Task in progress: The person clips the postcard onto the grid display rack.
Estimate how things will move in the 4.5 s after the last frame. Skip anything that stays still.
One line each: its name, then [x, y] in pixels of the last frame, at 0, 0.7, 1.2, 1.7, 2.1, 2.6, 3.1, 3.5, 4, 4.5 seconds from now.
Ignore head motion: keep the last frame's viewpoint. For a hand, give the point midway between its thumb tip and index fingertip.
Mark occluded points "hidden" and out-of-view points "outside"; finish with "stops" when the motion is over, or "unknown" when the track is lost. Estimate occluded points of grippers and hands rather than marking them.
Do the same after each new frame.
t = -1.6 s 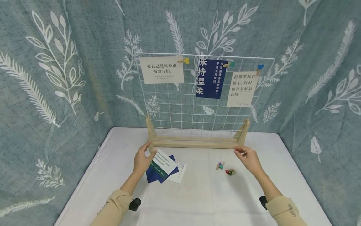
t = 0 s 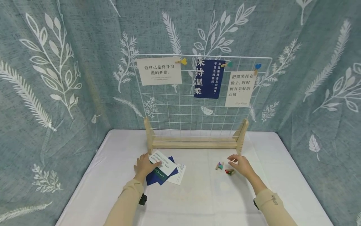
white and green postcard: [162, 165] [161, 167] [161, 167] [160, 167] [158, 167] [156, 169] [158, 170] [160, 167] [160, 162] [161, 157]
left hand: [148, 157] [147, 164] [146, 164] [145, 164] [143, 162] [139, 164] [141, 163] [144, 160] [145, 156] [146, 152]
right hand: [220, 159] [218, 158] [217, 158] [216, 160] [215, 160] [214, 161] [212, 161] [212, 161] stops

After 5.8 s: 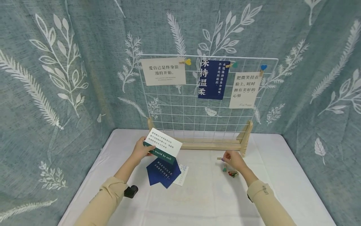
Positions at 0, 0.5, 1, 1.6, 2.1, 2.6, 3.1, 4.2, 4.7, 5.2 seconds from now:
white and green postcard: [162, 146] [164, 140] [164, 133] [169, 127] [168, 123] [167, 118] [168, 113] [167, 103] stops
wooden clip with purple heart: [222, 159] [221, 155] [222, 156] [219, 150] [213, 142] [206, 135] [200, 125] [192, 108] [191, 99] [190, 94]
left hand: [147, 142] [148, 137] [148, 132] [152, 127] [152, 122] [152, 119] [152, 115] [153, 107] stops
right hand: [215, 157] [215, 153] [214, 152] [211, 148] [204, 140] [199, 134] [193, 125] [187, 107] [185, 99] [184, 94]

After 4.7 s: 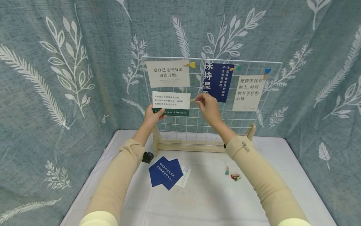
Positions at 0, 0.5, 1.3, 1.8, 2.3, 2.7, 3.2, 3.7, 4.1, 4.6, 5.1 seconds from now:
wooden clip with purple heart: [195, 100] [194, 96] [191, 94] stops
left hand: [157, 107] [155, 106] [156, 103] [157, 104] [156, 104] [153, 104] [151, 106] [149, 107] [146, 109] [143, 117] [138, 127]
right hand: [189, 100] [188, 96] [185, 93] [183, 93] [183, 92] [184, 92] [185, 94] [186, 96] [185, 103] [191, 114] [203, 128]

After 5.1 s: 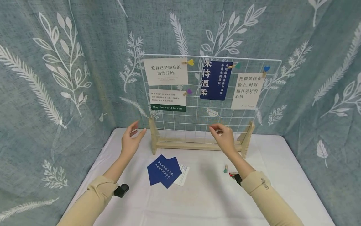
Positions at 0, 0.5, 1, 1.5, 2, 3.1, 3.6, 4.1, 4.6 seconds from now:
left hand: [136, 125] [131, 135] [132, 151] [132, 159] [147, 156] [151, 162] [151, 167] stops
right hand: [202, 127] [214, 142] [222, 156] [228, 164] [229, 166] [228, 167] [227, 167] [225, 167] [222, 166]

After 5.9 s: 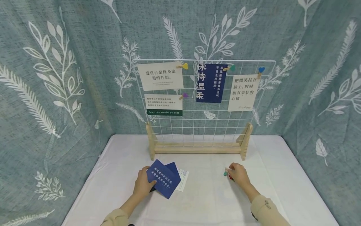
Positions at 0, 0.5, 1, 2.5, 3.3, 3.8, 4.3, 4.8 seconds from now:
navy postcard with white text: [163, 179] [167, 181] [174, 177] [189, 153] [196, 140] [200, 131] [201, 124] [203, 120]
wooden clip with green heart: [226, 172] [225, 172] [225, 170] [227, 151] [227, 140] [226, 127] [225, 115] [223, 109]
left hand: [146, 172] [150, 175] [157, 177] [174, 152] [180, 142] [184, 135] [186, 127] [187, 124]
right hand: [221, 168] [217, 169] [218, 170] [216, 151] [219, 139] [219, 125] [217, 113] [215, 108]

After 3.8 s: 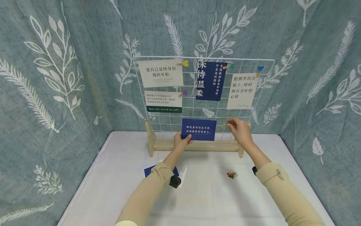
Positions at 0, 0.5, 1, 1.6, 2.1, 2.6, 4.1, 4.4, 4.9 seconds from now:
navy postcard with white text: [199, 129] [200, 122] [202, 118] [205, 115] stops
wooden clip with green heart: [225, 125] [224, 113] [222, 107] stops
left hand: [183, 133] [186, 125] [186, 122] [189, 119] [189, 120] [186, 120] [180, 123] [176, 124] [169, 127]
right hand: [218, 123] [216, 112] [214, 106] [213, 104] [212, 104] [212, 103] [213, 112] [212, 116] [214, 123]

